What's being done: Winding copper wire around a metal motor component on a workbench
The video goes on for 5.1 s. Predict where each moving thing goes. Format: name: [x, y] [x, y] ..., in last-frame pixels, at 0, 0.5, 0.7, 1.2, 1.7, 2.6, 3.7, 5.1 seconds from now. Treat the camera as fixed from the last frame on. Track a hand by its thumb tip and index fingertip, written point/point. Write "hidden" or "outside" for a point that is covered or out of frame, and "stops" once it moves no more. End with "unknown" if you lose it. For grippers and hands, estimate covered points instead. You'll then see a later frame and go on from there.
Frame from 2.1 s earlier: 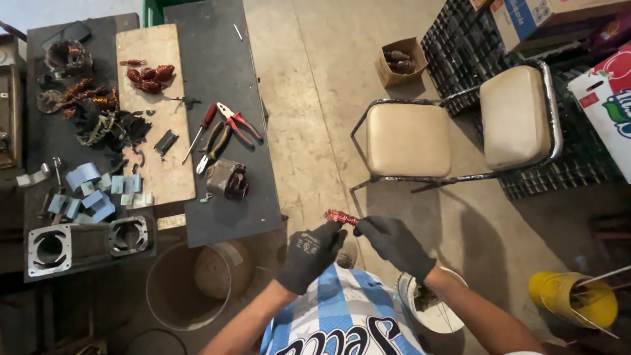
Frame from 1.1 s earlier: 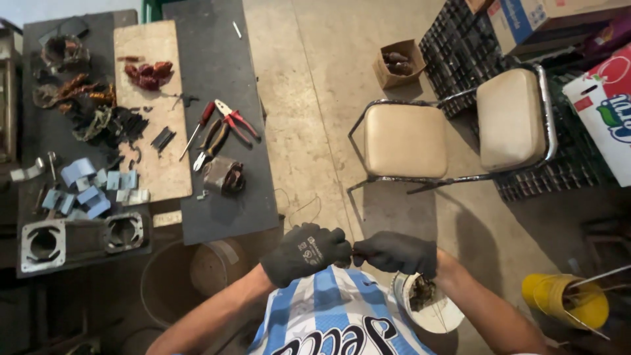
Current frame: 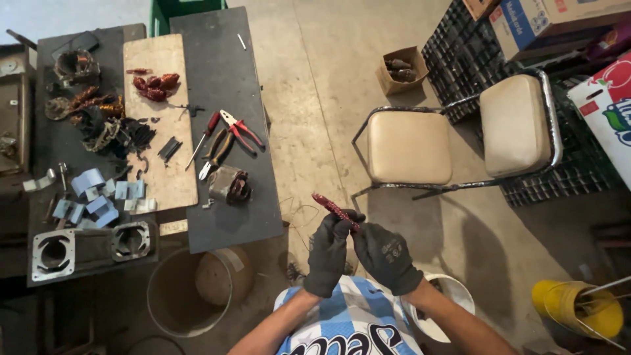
elongated wound copper wire bundle: [336, 211] [340, 221] [342, 215] [343, 223] [345, 225] [349, 234] [328, 226] [340, 222]
left hand: [346, 218]/[356, 214] [346, 222]/[357, 215] [348, 225]/[360, 218] [351, 232]/[359, 223] [353, 231]/[357, 225] [359, 244]/[367, 234] [342, 235]/[347, 223] [357, 233]/[362, 229]
right hand: [356, 232]/[358, 233] [359, 238]/[354, 231] [361, 234]/[362, 249] [363, 245]/[364, 237] [365, 244]/[358, 245] [373, 249]/[376, 277] [359, 247]/[346, 232] [373, 241]/[360, 229]

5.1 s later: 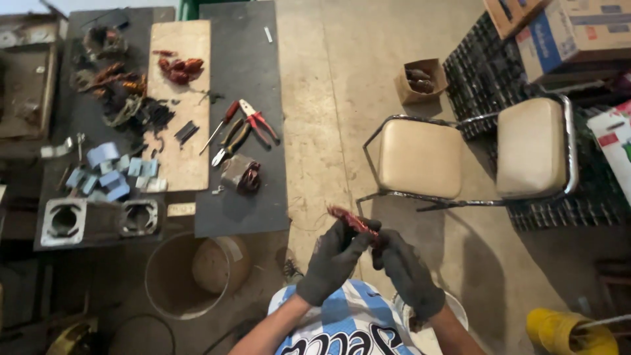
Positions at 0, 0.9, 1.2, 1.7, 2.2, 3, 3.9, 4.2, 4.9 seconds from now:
elongated wound copper wire bundle: [354, 223] [367, 233] [360, 230] [353, 235] [352, 220] [360, 227] [344, 226] [359, 229] [360, 228]
left hand: [371, 236]/[375, 232] [381, 251]/[388, 240] [373, 244]/[375, 232] [376, 248]/[372, 248] [371, 243]/[368, 234] [372, 244]/[374, 232] [372, 247]/[376, 239] [379, 252]/[386, 240] [372, 250]/[377, 226]
right hand: [385, 245]/[372, 232] [392, 251]/[392, 271] [389, 247]/[379, 270] [377, 249]/[363, 240] [365, 263]/[365, 278] [374, 239]/[373, 251] [357, 250]/[351, 245] [382, 243]/[383, 265] [376, 254]/[371, 244]

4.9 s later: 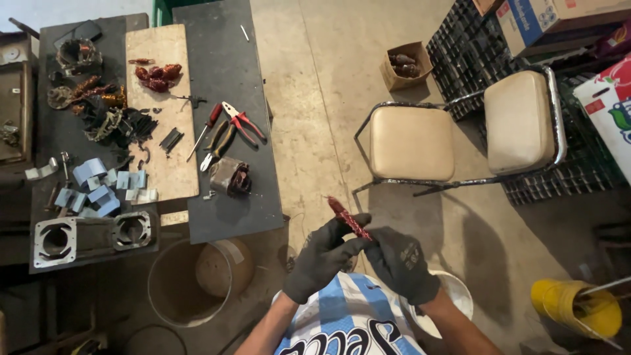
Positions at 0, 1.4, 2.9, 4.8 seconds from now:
elongated wound copper wire bundle: [350, 220] [339, 210] [343, 213] [313, 202]
left hand: [363, 241]/[366, 217] [358, 228]/[359, 221] [350, 230]/[358, 219] [321, 208]/[329, 204]
right hand: [368, 245]/[363, 235] [364, 235]/[361, 240] [359, 239]/[354, 251] [330, 216]/[336, 242]

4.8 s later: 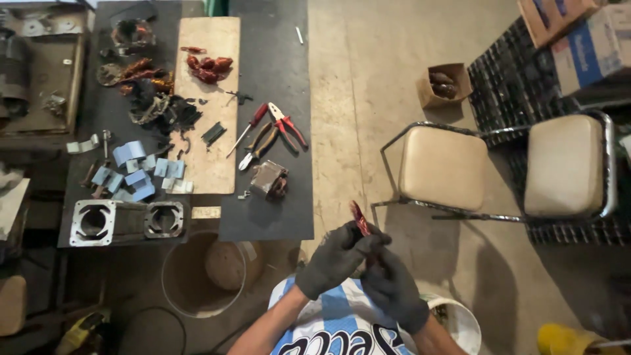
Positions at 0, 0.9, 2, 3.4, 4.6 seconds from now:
elongated wound copper wire bundle: [363, 226] [360, 226] [349, 239] [341, 217] [315, 213]
left hand: [377, 237]/[385, 234] [355, 217]/[358, 210] [325, 240]/[329, 247] [329, 222]/[337, 234] [302, 208]/[300, 202]
right hand: [374, 240]/[378, 268] [379, 239]/[387, 263] [361, 223]/[366, 233] [343, 201]/[349, 211] [321, 214]/[328, 223]

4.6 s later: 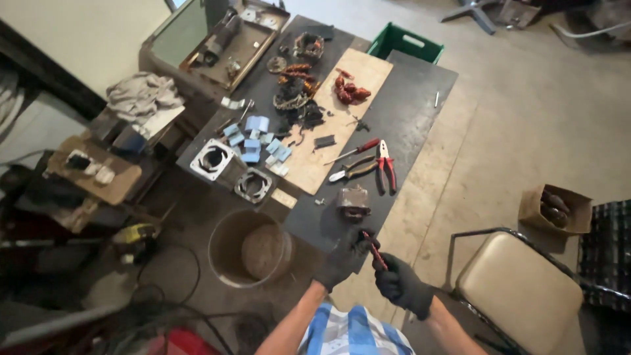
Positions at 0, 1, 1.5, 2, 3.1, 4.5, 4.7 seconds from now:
elongated wound copper wire bundle: [376, 252] [355, 225] [376, 206] [365, 203] [366, 222] [366, 228] [369, 214]
left hand: [369, 240]/[370, 235] [354, 225]/[350, 223] unknown
right hand: [379, 257]/[382, 269] [364, 231]/[364, 239] [383, 209]/[369, 210] [369, 204]/[381, 209] [363, 219]/[363, 221] [359, 223]/[362, 222] [363, 208]/[365, 208]

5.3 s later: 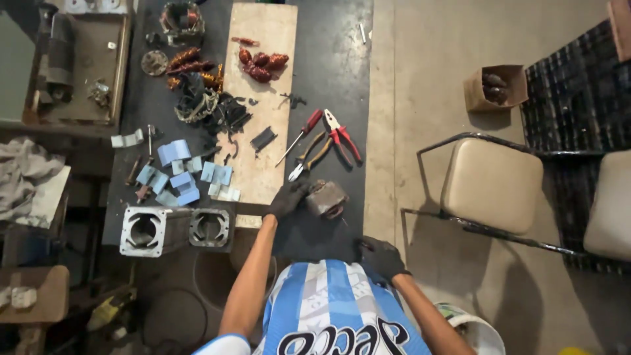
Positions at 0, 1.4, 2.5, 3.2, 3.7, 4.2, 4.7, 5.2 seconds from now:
elongated wound copper wire bundle: [364, 246] [369, 252] [346, 209] [367, 235] [341, 219] [375, 234] [392, 227] [424, 240]
left hand: [310, 184]/[309, 185] [351, 253]/[353, 240] [321, 175]/[318, 175] [308, 185]/[306, 182] [304, 186]/[307, 180] [305, 186]/[309, 183] [295, 192]/[298, 193] [296, 195]/[291, 195]
right hand: [360, 245]/[357, 238] [352, 221]/[350, 217] [338, 200]/[343, 202] [357, 231]/[357, 228] [324, 216]/[328, 216] [362, 234]/[359, 229] [379, 226]/[375, 223] [412, 230]/[419, 227]

